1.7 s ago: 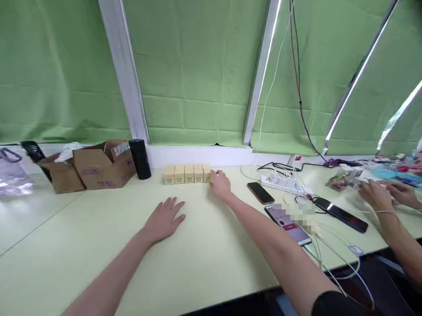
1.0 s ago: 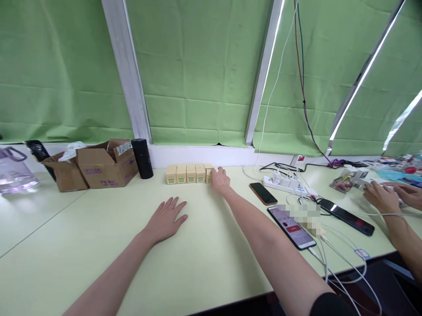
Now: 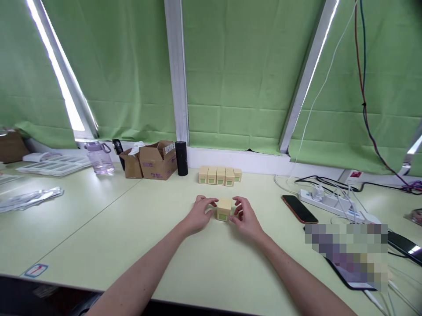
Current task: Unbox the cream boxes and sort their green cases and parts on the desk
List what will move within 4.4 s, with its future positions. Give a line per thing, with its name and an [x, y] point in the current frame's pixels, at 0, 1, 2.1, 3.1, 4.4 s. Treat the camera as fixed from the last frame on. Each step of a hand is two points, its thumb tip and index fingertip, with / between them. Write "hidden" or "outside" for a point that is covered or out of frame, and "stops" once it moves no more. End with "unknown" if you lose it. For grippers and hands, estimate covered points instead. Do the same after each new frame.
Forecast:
small cream box: [224, 211] [225, 207] [226, 201] [227, 201] [228, 205]
left hand: [212, 211]/[218, 201] [209, 210]/[215, 207] [219, 207]/[223, 195] [220, 206]/[226, 197] [223, 211]/[229, 200]
right hand: [231, 217]/[232, 201] [239, 208]/[236, 202] [238, 204]/[240, 193] [233, 210]/[236, 196] [232, 212]/[235, 197]

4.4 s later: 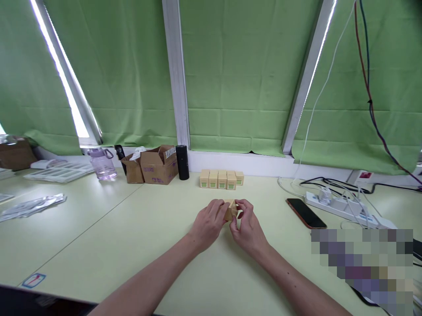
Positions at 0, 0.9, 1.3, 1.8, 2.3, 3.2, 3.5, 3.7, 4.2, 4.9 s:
small cream box: [230, 211] [229, 209] [228, 208] [227, 207] [226, 206] [226, 207] [226, 211] [228, 212] [226, 210] [223, 201]
green case with pale pink insert: hidden hidden hidden [222, 205] [223, 206] [224, 207] [229, 210] [232, 213] [232, 209] [246, 205]
left hand: [224, 216]/[230, 205] [223, 218]/[227, 201] [220, 216]/[225, 204] [219, 215]/[224, 195] [219, 215]/[223, 194] [219, 216]/[224, 195] [221, 219]/[230, 199] [222, 220]/[233, 202] [219, 217]/[229, 198] [214, 212]/[218, 191]
right hand: [234, 218]/[236, 202] [240, 210]/[245, 197] [237, 226]/[225, 220] [244, 212]/[237, 201] [241, 214]/[231, 201] [236, 218]/[230, 207] [236, 211]/[233, 208] [235, 211]/[232, 214] [239, 207]/[238, 211] [250, 197]/[249, 202]

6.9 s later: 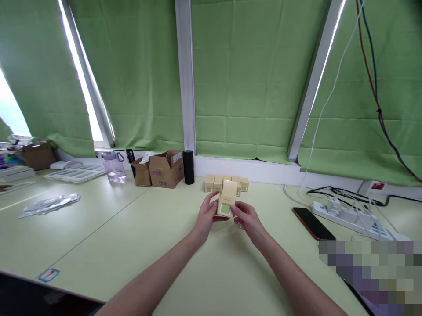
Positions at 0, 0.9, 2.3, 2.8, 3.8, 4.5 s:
left hand: [220, 200]/[219, 193] [229, 213]/[225, 196] [228, 223]/[226, 196] [228, 212]/[225, 202] [221, 209]/[223, 200] [226, 207]/[226, 201]
right hand: [231, 205]/[227, 205] [234, 205]/[232, 205] [235, 204]/[233, 204] [238, 202]/[237, 204] [237, 202]/[238, 204] [236, 203]/[231, 202]

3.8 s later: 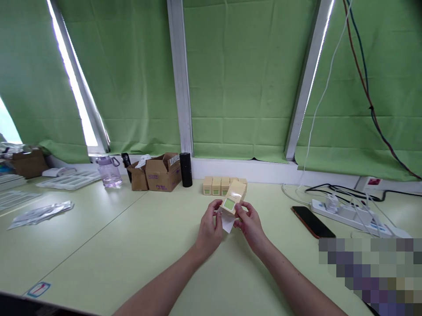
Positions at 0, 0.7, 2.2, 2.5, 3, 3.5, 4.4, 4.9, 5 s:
small cream box: [231, 202] [232, 204] [225, 196] [231, 208] [221, 190] [191, 205] [190, 203] [188, 206] [188, 206]
left hand: [220, 211]/[222, 202] [224, 209]/[225, 203] [218, 204]/[216, 208] [216, 210]/[221, 208] [208, 199]/[207, 197] [186, 203]/[184, 207] [185, 196]/[180, 194] [212, 199]/[220, 198] [215, 203]/[224, 201]
right hand: [236, 204]/[237, 205] [234, 205]/[230, 203] [229, 211]/[232, 204] [218, 233]/[219, 227] [216, 236]/[215, 234] [217, 237]/[216, 235] [238, 209]/[238, 205] [245, 231]/[244, 217] [244, 229]/[244, 217]

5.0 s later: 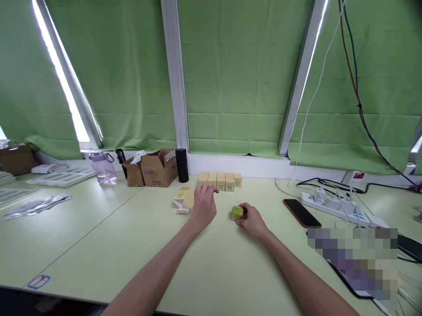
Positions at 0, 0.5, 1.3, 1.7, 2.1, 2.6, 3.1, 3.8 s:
green case with pale pink insert: [237, 212] [234, 204] [229, 207] [228, 208] [227, 211] [225, 210] [218, 203] [213, 202]
clear plastic cover: [236, 218] [234, 209] [233, 212] [233, 212] [231, 216] [231, 215] [232, 206] [253, 201]
left hand: [210, 197]/[218, 195] [215, 206]/[219, 205] [223, 207]/[223, 203] [224, 206]/[223, 207] [223, 207]/[222, 209] [221, 205]/[221, 208] [215, 197]/[211, 201] [210, 196]/[207, 201]
right hand: [238, 221]/[238, 210] [241, 205]/[230, 206] [231, 214]/[237, 199] [229, 214]/[235, 200] [227, 218]/[230, 202] [227, 218]/[231, 202] [233, 211]/[234, 201] [258, 204]/[255, 203]

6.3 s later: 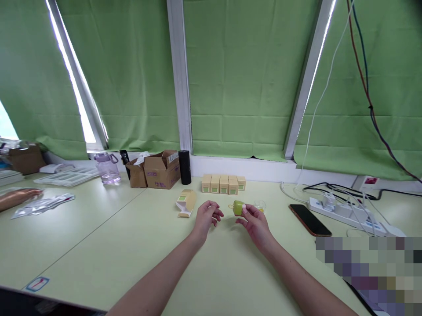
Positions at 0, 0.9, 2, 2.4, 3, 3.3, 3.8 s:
green case with pale pink insert: [239, 208] [231, 213] [232, 215] [231, 214] [230, 213] [230, 213] [233, 212]
left hand: [219, 202]/[217, 209] [232, 214]/[233, 207] [230, 213]/[236, 212] [230, 212]/[235, 211] [228, 221]/[231, 208] stops
right hand: [243, 208]/[241, 207] [237, 218]/[231, 208] [236, 218]/[229, 210] [235, 217]/[228, 209] [241, 220]/[230, 206] [235, 216]/[236, 208] [239, 216]/[234, 208]

